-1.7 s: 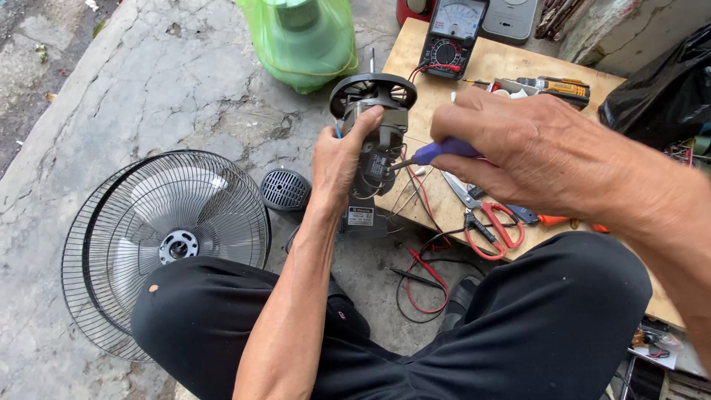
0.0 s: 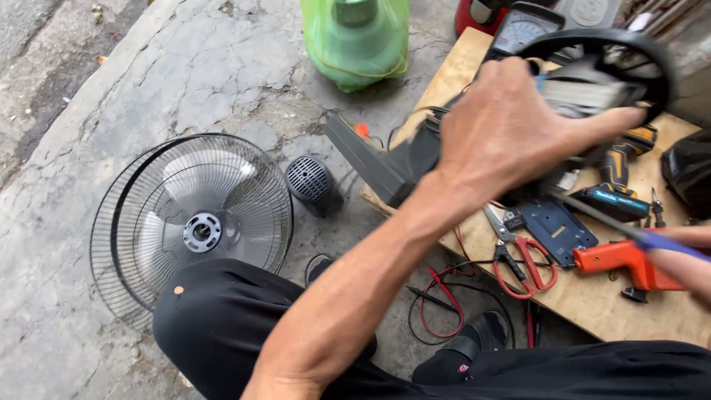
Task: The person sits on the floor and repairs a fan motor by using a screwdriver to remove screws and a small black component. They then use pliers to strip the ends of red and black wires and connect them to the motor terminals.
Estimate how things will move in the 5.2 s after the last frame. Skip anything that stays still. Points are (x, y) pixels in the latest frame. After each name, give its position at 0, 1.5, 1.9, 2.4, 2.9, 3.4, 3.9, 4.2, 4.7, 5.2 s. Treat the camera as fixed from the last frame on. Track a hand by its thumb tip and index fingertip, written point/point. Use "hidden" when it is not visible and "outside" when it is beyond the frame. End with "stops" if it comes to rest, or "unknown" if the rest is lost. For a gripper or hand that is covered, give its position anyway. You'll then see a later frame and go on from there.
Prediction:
fan motor with dark grey mount: (555, 117) (434, 147) (430, 149) (428, 150) stops
purple-handled screwdriver: (648, 239) (458, 228) (458, 221) (448, 230) (448, 223) (451, 227) (444, 232) (446, 229) (441, 220) (453, 233)
left hand: (644, 116)/(535, 89) (467, 160)/(425, 136) (462, 164)/(422, 139) (460, 167)/(422, 141) (459, 167)/(421, 142) (455, 170)/(418, 144) (454, 168)/(417, 143) (457, 170)/(420, 142) (395, 202)/(395, 205) (414, 187)/(419, 192)
right hand: (653, 250)/(644, 237) (449, 212)/(443, 227) (457, 204)/(448, 221) (445, 213)/(432, 233) (441, 216)/(437, 231) (446, 210)/(434, 228) (440, 216)/(429, 236) (429, 229)/(445, 227) (434, 219)/(433, 215) (444, 239)/(447, 227)

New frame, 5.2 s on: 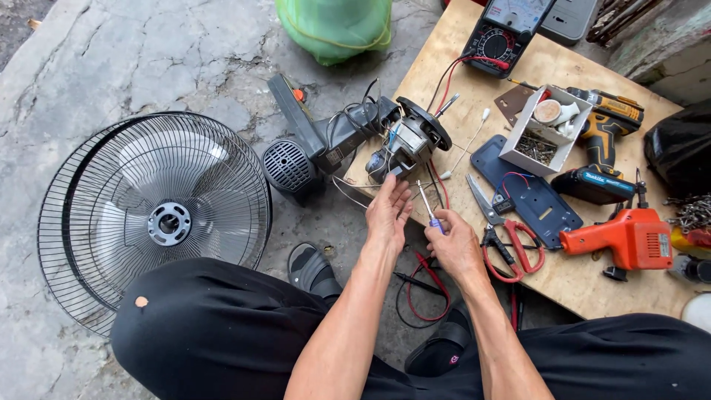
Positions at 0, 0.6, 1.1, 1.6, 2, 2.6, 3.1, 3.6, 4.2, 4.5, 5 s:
purple-handled screwdriver: (435, 223) (432, 220) (427, 213) (424, 217) (422, 218) (421, 213) (418, 219) (438, 217) (429, 215) stops
left hand: (394, 175)/(400, 180) (385, 184)/(397, 180) (396, 186)/(395, 183) (398, 184)/(394, 181) (399, 184)/(394, 179) (407, 183)/(398, 179) (402, 182)/(398, 178) (392, 172)/(397, 173) (385, 180)/(400, 179) (395, 177)/(401, 189) (398, 175)/(395, 172)
right hand: (426, 230)/(429, 216) (427, 226)/(425, 211) (424, 219)/(422, 206) (423, 213)/(418, 204) (421, 212)/(415, 204) (414, 216)/(419, 204) (414, 226)/(420, 224) (432, 224)/(443, 215) (427, 224)/(428, 218) stops

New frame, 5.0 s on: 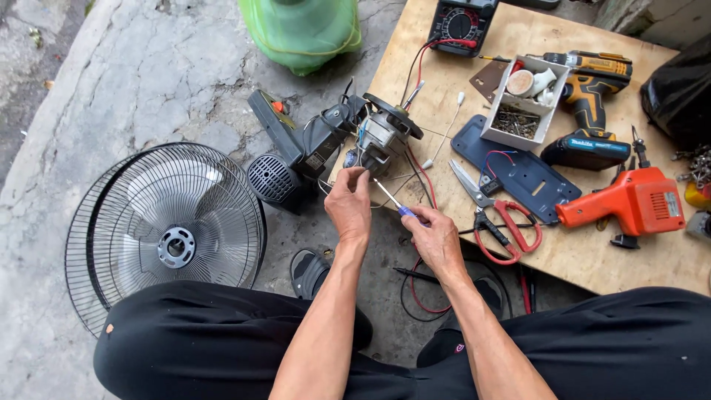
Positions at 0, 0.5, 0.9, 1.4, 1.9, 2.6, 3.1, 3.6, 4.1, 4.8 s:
left hand: (367, 173)/(364, 170) (369, 179)/(360, 187) (360, 174)/(362, 180) (367, 183)/(362, 180) (373, 181)/(365, 178) (374, 177)/(364, 176) (369, 180)/(363, 178) (363, 179)/(359, 178) stops

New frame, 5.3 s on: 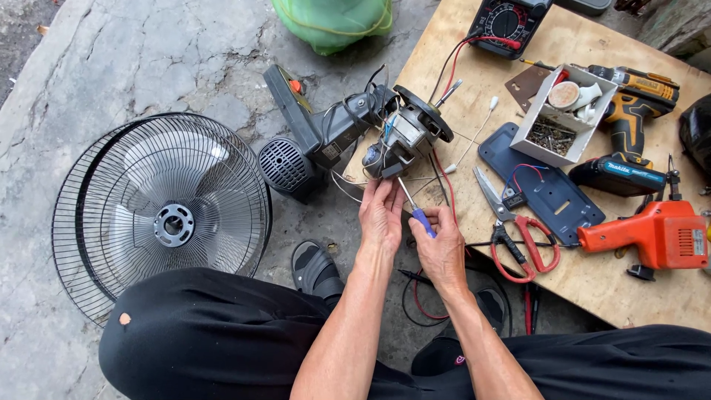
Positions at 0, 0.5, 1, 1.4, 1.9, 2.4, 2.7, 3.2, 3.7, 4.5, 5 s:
purple-handled screwdriver: (419, 214) (418, 216) (415, 216) (415, 218) (415, 218) (414, 219) (412, 218) (413, 222) (413, 224) (432, 223) (433, 223)
left hand: (392, 179)/(379, 169) (381, 174)/(379, 171) (380, 175)/(377, 172) (383, 175)/(378, 171) (382, 177)/(378, 171) (382, 179)/(378, 173) (393, 189)/(384, 180) (401, 186)/(395, 179) (398, 187)/(395, 180) (388, 176)/(391, 178) (374, 184)/(395, 180)
right hand: (413, 222)/(422, 214) (412, 222)/(420, 216) (411, 220)/(413, 217) (411, 222)/(412, 219) (413, 223)/(413, 221) (411, 223)/(412, 220) (409, 224)/(409, 220) (412, 222)/(407, 220) (416, 233)/(409, 237) (427, 235)/(441, 230) (428, 235)/(439, 232)

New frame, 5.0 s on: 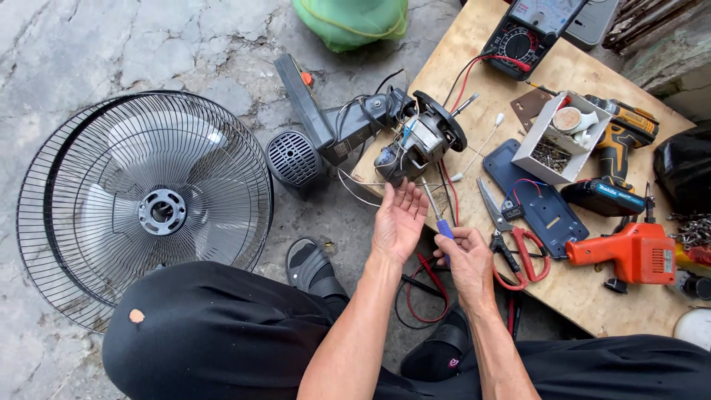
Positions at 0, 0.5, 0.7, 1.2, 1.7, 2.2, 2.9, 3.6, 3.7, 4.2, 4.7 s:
purple-handled screwdriver: (442, 226) (438, 219) (436, 218) (455, 213) (453, 209) (448, 212) (446, 214) (449, 214) (450, 213) (441, 216) (442, 197)
left hand: (387, 183)/(406, 181) (386, 176)/(384, 174) (412, 167)/(391, 167) (405, 177)/(401, 178) (399, 178)/(398, 179) (400, 178)/(394, 177) (396, 179)/(392, 179) (399, 178)/(391, 178) stops
right hand: (437, 237)/(446, 234) (433, 226)/(441, 221) (431, 228)/(438, 221) (453, 224)/(453, 220) (451, 219)/(451, 217) (447, 221)/(447, 217) (448, 222)/(446, 220) (454, 214)/(440, 220) (455, 211)/(443, 220) (446, 203)/(434, 212) (430, 192)/(428, 194)

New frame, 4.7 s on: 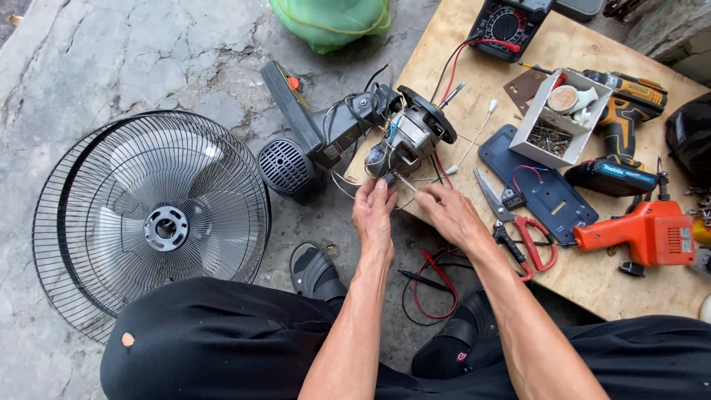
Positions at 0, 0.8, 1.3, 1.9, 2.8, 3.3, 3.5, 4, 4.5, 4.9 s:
purple-handled screwdriver: (425, 197) (411, 187) (435, 202) (472, 212) (496, 217) stops
small black capacitor: (388, 179) (386, 179) (410, 191) (407, 196) (412, 196) (423, 195) (430, 197) (445, 193) (440, 195) (430, 196)
left hand: (383, 180)/(374, 176) (381, 179)/(368, 176) (411, 197)/(400, 186) (397, 195)/(409, 196) (414, 199)/(407, 191) (420, 196)/(414, 190) (380, 182)/(373, 186) (377, 178)/(375, 171) (385, 179)/(368, 157) (425, 160)/(394, 131)
right hand: (413, 193)/(414, 194) (409, 184)/(411, 196) (431, 202)/(433, 204) (465, 202)/(458, 185) (433, 180)/(434, 175) (421, 181)/(424, 181) (422, 178)/(424, 179) (438, 179)/(440, 176) (439, 184)/(441, 177) (434, 189)/(437, 179)

